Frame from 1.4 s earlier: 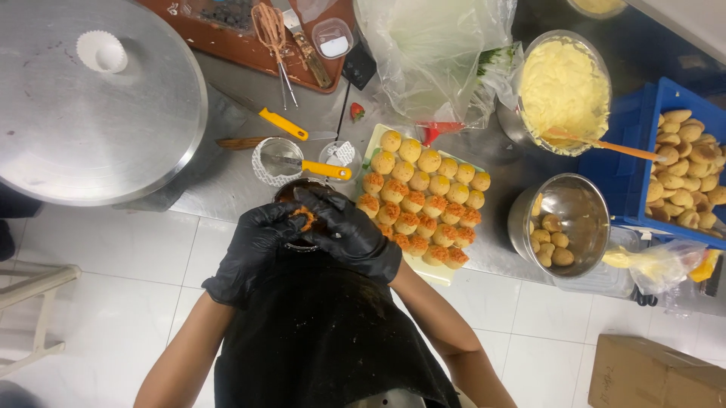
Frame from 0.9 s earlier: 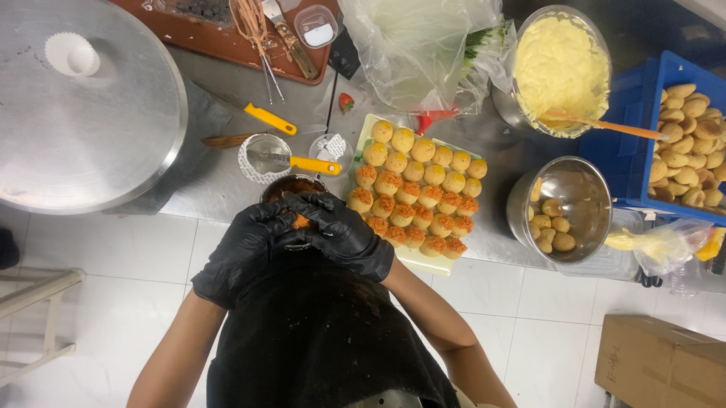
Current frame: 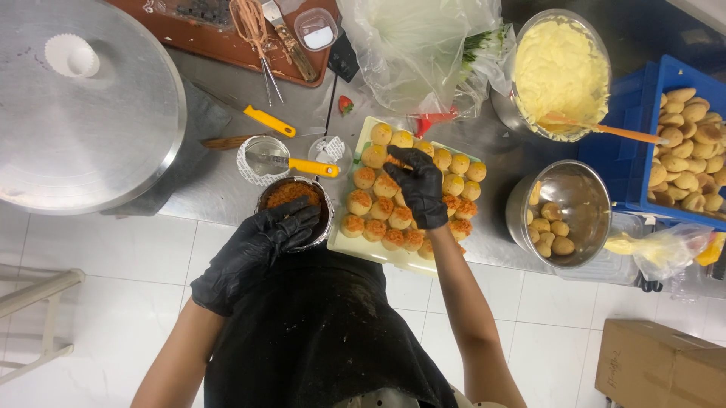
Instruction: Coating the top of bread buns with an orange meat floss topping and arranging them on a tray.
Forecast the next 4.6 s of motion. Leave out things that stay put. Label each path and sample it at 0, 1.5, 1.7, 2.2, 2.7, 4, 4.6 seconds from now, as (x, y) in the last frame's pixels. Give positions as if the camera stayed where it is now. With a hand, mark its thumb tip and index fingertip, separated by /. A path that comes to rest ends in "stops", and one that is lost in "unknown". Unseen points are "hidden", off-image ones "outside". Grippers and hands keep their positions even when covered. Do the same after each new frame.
clump of orange meat floss: (396, 161) (376, 151) stops
clump of orange meat floss: hidden hidden hidden hidden (283, 216) (270, 200) (268, 194)
left hand: (296, 225)/(311, 204) (268, 230)/(280, 209) (268, 229)/(280, 211) (243, 213)/(254, 191) (251, 224)/(259, 201) (270, 205)/(274, 196) (274, 202)/(275, 190)
right hand: (384, 171)/(386, 151) (383, 158)/(377, 142) (387, 157)/(379, 145) (276, 227)/(269, 213) (293, 219)/(284, 207) (308, 227)/(306, 200) (309, 220)/(307, 199)

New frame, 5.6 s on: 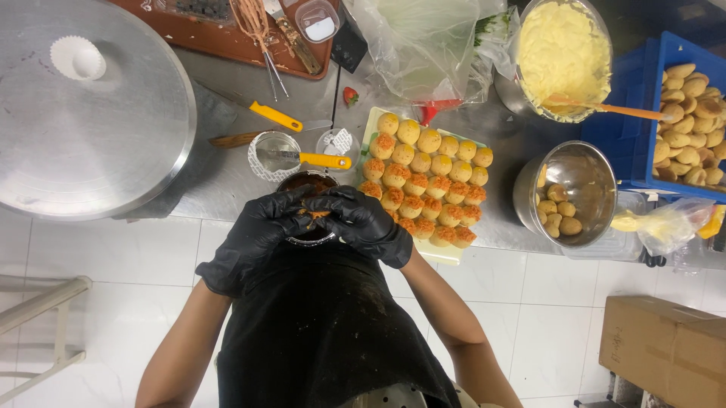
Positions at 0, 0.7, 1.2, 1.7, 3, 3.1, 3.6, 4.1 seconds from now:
clump of orange meat floss: (315, 212) (321, 202) (315, 210) (302, 207) (419, 150) (413, 150) (411, 149) (405, 150)
left hand: (309, 221)/(317, 193) (317, 213)/(326, 198) (321, 221)/(324, 205) (303, 217)/(306, 203) (320, 217)/(326, 197) (319, 217)/(325, 196) (306, 217)/(310, 195) (302, 217)/(308, 196)
right hand: (324, 227)/(313, 205) (333, 220)/(324, 190) (332, 213)/(323, 190) (342, 210)/(335, 191) (410, 160)/(413, 140) (407, 159)/(409, 139) (409, 161)/(407, 143) (421, 156)/(414, 144)

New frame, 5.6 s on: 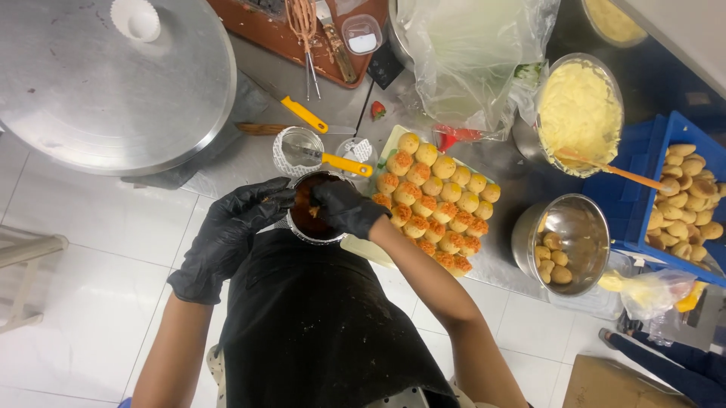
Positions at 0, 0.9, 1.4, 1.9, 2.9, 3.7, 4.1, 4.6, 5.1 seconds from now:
clump of orange meat floss: (314, 211) (329, 206) (332, 205) (320, 204) (322, 207) (318, 207) (314, 205) (318, 206) (310, 202)
left hand: (274, 206)/(281, 185) (301, 221)/(306, 192) (329, 214)/(335, 200) (319, 206)/(324, 196) (307, 198)/(322, 196) (313, 209)/(316, 195) (312, 209)/(316, 191) (310, 207)/(312, 188) (299, 198)/(305, 189)
right hand: (320, 210)/(312, 200) (338, 205)/(329, 190) (349, 207)/(345, 194) (346, 216)/(341, 194) (327, 221)/(325, 187) (345, 219)/(340, 194) (334, 221)/(331, 201) (327, 224)/(324, 197) (344, 217)/(337, 197)

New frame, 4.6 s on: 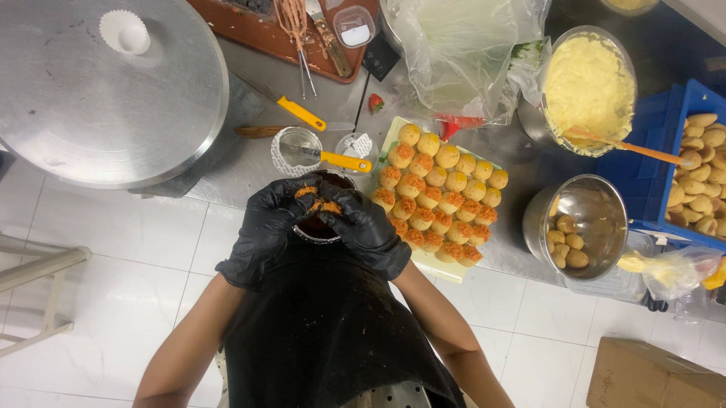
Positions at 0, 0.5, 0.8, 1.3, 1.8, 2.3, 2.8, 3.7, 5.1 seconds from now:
clump of orange meat floss: (318, 201) (310, 197) (321, 205) (305, 194) (317, 201) (315, 200) (450, 174) (444, 169) (440, 168)
left hand: (310, 202)/(311, 183) (298, 193)/(304, 184) (308, 200)/(315, 191) (306, 203)/(309, 187) (304, 195)/(315, 189) (321, 211)/(327, 189) (324, 205)/(331, 181) (321, 200)/(326, 178) (315, 202)/(320, 177)
right hand: (328, 218)/(323, 191) (346, 209)/(337, 190) (337, 214)/(333, 197) (337, 216)/(331, 194) (317, 221)/(320, 177) (332, 219)/(322, 191) (441, 182)/(447, 163) (455, 180)/(446, 161) (443, 181)/(444, 160)

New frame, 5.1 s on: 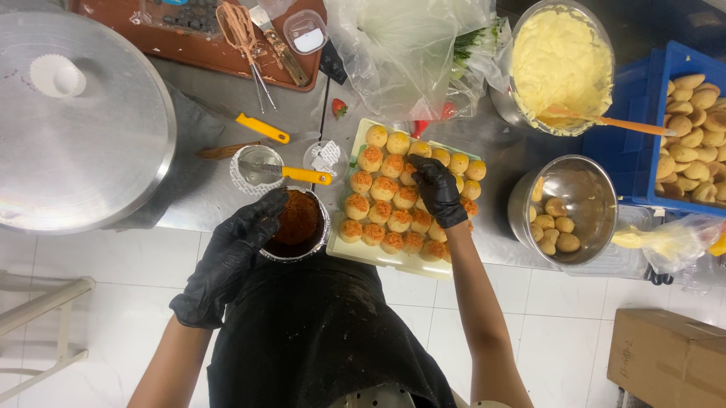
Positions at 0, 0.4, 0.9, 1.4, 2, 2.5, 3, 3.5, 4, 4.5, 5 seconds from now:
clump of orange meat floss: hidden hidden hidden hidden (298, 225) (297, 219) (279, 222) (268, 217) (279, 223) (279, 222) (302, 220)
left hand: (273, 225)/(278, 198) (274, 226)/(278, 199) (256, 223)/(263, 197) (235, 224)/(244, 201) (281, 248)/(281, 208) (296, 232)/(302, 212) (278, 228)/(283, 213) (271, 225)/(274, 210) (267, 222)/(283, 215) (277, 229)/(286, 215) (284, 240)/(290, 219)
right hand: (417, 181)/(415, 160) (412, 175)/(411, 156) (444, 165)/(440, 148) (275, 222)/(272, 217) (307, 228)/(293, 210) (317, 225)/(310, 201) (305, 238)/(300, 205) (312, 227)/(303, 209) (292, 239)/(280, 207) (295, 242)/(282, 205) (296, 243)/(275, 214)

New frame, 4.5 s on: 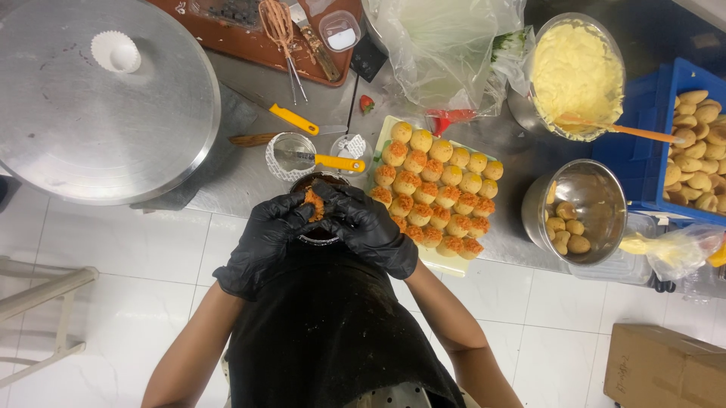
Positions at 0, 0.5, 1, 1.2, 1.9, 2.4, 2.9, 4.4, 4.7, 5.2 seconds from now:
clump of orange meat floss: (313, 204) (335, 204) (355, 203) (460, 171) (458, 171) (457, 172) (464, 172) hidden (463, 166) (463, 166)
left hand: (311, 210)/(318, 199) (314, 222)/(320, 203) (336, 216)/(347, 198) (324, 210)/(331, 194) (319, 207)/(325, 191) (319, 208)/(325, 191) (316, 208)/(323, 189) (309, 203)/(316, 182) (298, 198)/(302, 178) (275, 202)/(284, 186)
right hand: (327, 224)/(320, 186) (326, 226)/(309, 196) (356, 216)/(351, 191) (443, 181)/(451, 161) (456, 182)/(457, 164) (467, 180)/(460, 166) (463, 184)/(462, 163) (436, 179)/(435, 166) (303, 220)/(291, 203) (295, 207)/(296, 200)

